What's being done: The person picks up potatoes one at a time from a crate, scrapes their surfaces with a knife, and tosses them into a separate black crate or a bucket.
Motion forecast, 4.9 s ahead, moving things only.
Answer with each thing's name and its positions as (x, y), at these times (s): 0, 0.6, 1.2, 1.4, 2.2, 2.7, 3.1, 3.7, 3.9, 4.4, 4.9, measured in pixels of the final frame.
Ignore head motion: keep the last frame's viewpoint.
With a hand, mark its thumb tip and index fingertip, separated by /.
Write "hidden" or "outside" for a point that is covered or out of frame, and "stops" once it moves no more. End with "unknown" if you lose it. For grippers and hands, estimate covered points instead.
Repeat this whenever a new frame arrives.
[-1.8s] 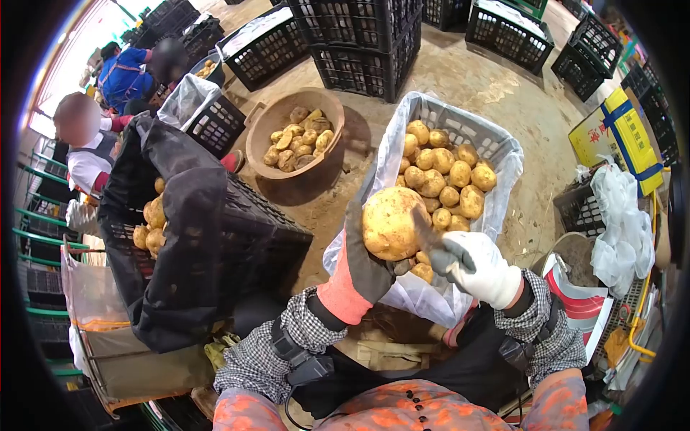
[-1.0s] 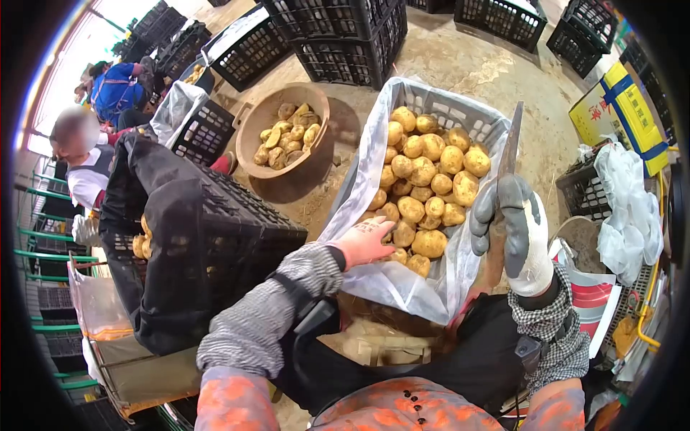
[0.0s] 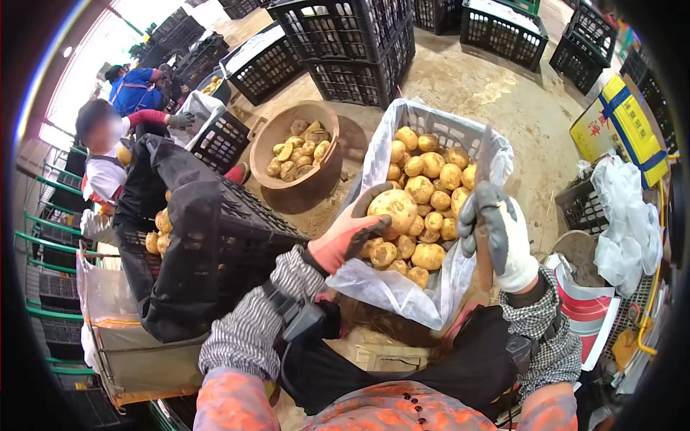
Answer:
knife with wooden handle: (482, 205) (410, 240) (428, 232) (432, 230) (424, 229) (414, 233) (418, 232) (409, 255) (409, 244) (416, 237) (407, 253)
large yellow potato: (392, 212) (375, 233) (382, 231) (387, 230) (380, 232) (376, 239) (375, 239) (375, 240) (373, 234) (375, 238) (364, 240)
left hand: (389, 223)/(392, 193) (383, 261)/(376, 205) (378, 238)/(379, 200) (383, 234)/(382, 202) (380, 240)/(388, 209) (354, 223)/(381, 213) (349, 219)/(379, 208) (355, 226)/(383, 217) (357, 225)/(379, 209) (364, 238)/(382, 215) (374, 263)/(373, 214)
right hand: (482, 189)/(468, 218) (403, 240)/(413, 251) (422, 220)/(415, 238) (429, 223)/(422, 243) (417, 227)/(416, 253) (406, 237)/(411, 257) (412, 233)/(413, 253) (402, 268)/(410, 259) (403, 266)/(405, 264) (407, 242)/(408, 265) (397, 262)/(410, 263)

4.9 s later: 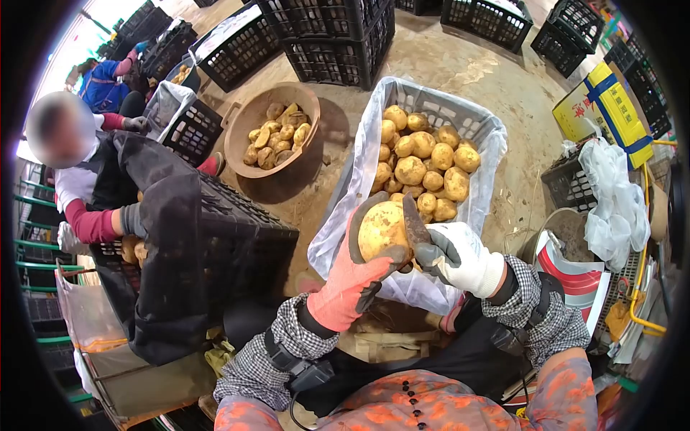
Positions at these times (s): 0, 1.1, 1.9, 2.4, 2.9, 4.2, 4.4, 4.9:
knife with wooden handle: (423, 241) (456, 274) (535, 213) (572, 223) (589, 238) (583, 187) (582, 189) (503, 211)
large yellow potato: (386, 233) (302, 278) (186, 390) (155, 311) (170, 334) hidden hidden hidden
large oval potato: (410, 170) (410, 170) (410, 170) (410, 170) (410, 170) (410, 170) (410, 170) (421, 182)
yellow-green sack: hidden hidden (169, 321) (169, 321) (163, 343) hidden hidden hidden
left hand: (397, 258)/(382, 200) (291, 278)/(290, 215) (179, 398)/(171, 376) (157, 310)/(152, 309) (199, 352)/(200, 354) (407, 215)/(407, 183) (419, 193)/(411, 157) (407, 174)/(424, 167)
right hand: (415, 252)/(425, 251) (457, 247)/(441, 274) (545, 181)/(529, 173) (544, 197)/(529, 191) (530, 201)/(515, 199) (598, 169)/(569, 152) (595, 172)/(563, 171) (508, 205)/(487, 214)

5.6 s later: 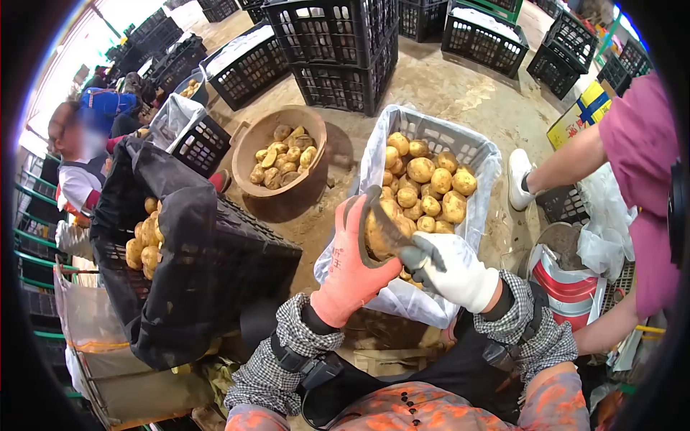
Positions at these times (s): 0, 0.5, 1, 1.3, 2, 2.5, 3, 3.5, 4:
knife with wooden handle: (405, 244) (418, 228) (425, 223) (423, 221) (440, 215) (465, 212) (475, 203) (479, 228) (520, 246)
large oval potato: (387, 230) (385, 243) (388, 234) (388, 234) (377, 237) (286, 317) (148, 341) hidden hidden
left hand: (396, 259)/(372, 194) (399, 281)/(375, 201) (394, 275)/(365, 190) (393, 275)/(373, 199) (390, 274)/(358, 200) (264, 369)/(259, 262) (156, 341)/(141, 341) (207, 364)/(204, 362) (256, 330)/(235, 299)
right hand: (410, 258)/(411, 251) (419, 232)/(410, 249) (424, 211)/(412, 229) (422, 215)/(410, 225) (441, 205)/(416, 230) (473, 190)/(458, 194) (472, 184)/(467, 195) (483, 189)/(473, 200) (545, 205)/(520, 237)

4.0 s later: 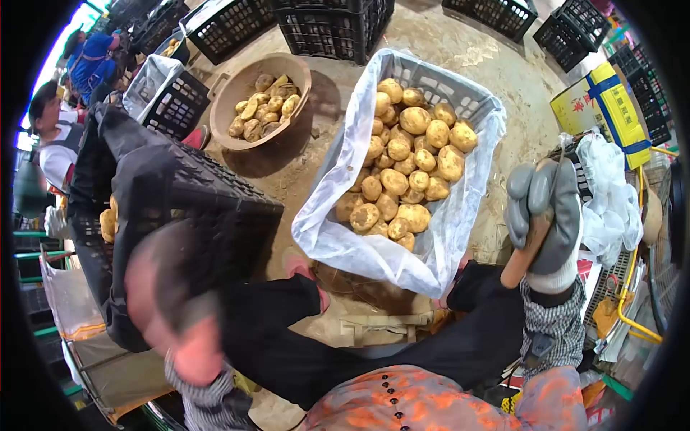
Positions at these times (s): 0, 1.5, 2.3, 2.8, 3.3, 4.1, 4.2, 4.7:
knife with wooden handle: (542, 215) (405, 228) (405, 249) (592, 219) (590, 199) (428, 211) (419, 219) (415, 222)
oblong yellow potato: hidden (379, 216) (378, 214) (123, 213) hidden hidden hidden hidden
dirt-patched oval potato: (364, 218) (364, 218) (364, 218) (364, 218) (383, 213) (395, 202) (393, 208) (397, 214)
left hand: (215, 308)/(186, 272) (390, 250)/(368, 174) (363, 203)/(378, 179) (201, 181)/(221, 140) (386, 217)/(380, 205) (407, 242)/(380, 167) (403, 244)/(384, 170) (402, 246)/(390, 175)
right hand: (575, 169)/(543, 204) (400, 248)/(408, 243) (408, 267)/(407, 250) (614, 193)/(584, 230) (598, 188)/(582, 209) (426, 218)/(423, 237) (418, 230)/(420, 231) (419, 233)/(424, 243)

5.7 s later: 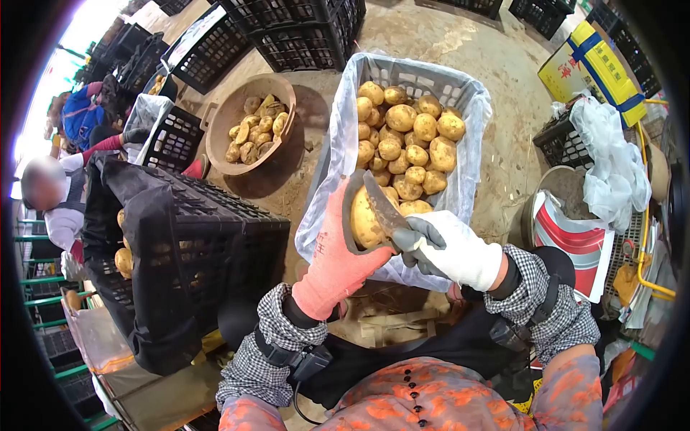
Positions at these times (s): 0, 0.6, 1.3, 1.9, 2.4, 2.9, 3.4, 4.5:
knife with wooden handle: (399, 226) (409, 211) (415, 210) (397, 216) (485, 186) (558, 162) (454, 188) (409, 199)
dirt-patched oval potato: (372, 217) (384, 219) (383, 222) (349, 232) (123, 224) hidden hidden hidden
speckled round potato: hidden hidden hidden hidden (349, 224) (367, 188) (388, 202) (220, 208)
left hand: (391, 250)/(358, 180) (395, 250)/(366, 179) (385, 235)/(370, 184) (346, 236)/(365, 198) (101, 252)/(122, 189) (372, 209)/(371, 183) (342, 182)/(384, 183) (205, 215)/(238, 177)
right hand: (402, 232)/(404, 245) (409, 213)/(411, 244) (417, 212)/(406, 231) (398, 226)/(404, 246) (501, 177)/(465, 181) (569, 149)/(537, 202) (459, 200)/(451, 228) (420, 228)/(414, 240)

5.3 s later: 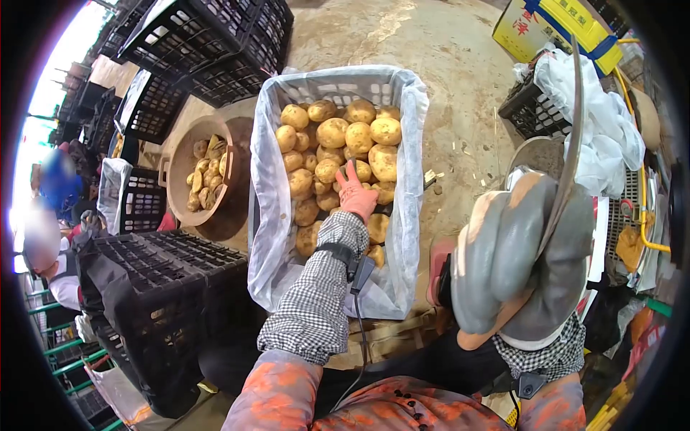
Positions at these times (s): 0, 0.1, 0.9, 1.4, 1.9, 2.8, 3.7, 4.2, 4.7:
knife with wooden handle: (555, 215) (561, 222) (418, 247) (493, 310) (586, 210) (275, 295) (600, 214) (524, 269) (458, 222)
small yellow potato: (357, 171) (358, 178) (313, 266) (99, 352) hidden hidden hidden hidden hidden
large broad potato: (384, 162) (384, 162) (384, 162) (384, 162) (381, 160) (262, 302) hidden hidden hidden
round yellow potato: (359, 137) (359, 137) (359, 137) (359, 137) (359, 137) (359, 137) (358, 137) (356, 225) (289, 315)
left hand: (379, 194)/(348, 164) (369, 201)/(353, 164) (274, 254)/(315, 240) (120, 324)/(122, 294) (391, 161)/(368, 158) (216, 290)/(257, 262) (367, 162)/(353, 127) (342, 210)/(356, 193) (246, 318)/(300, 298)
right hand: (596, 185)/(520, 276) (591, 191)/(516, 277) (448, 179)/(398, 234) (556, 258)/(490, 303) (616, 157)/(573, 235) (270, 305)/(299, 312) (627, 166)/(586, 248) (570, 179)/(523, 253) (484, 144)/(445, 188)

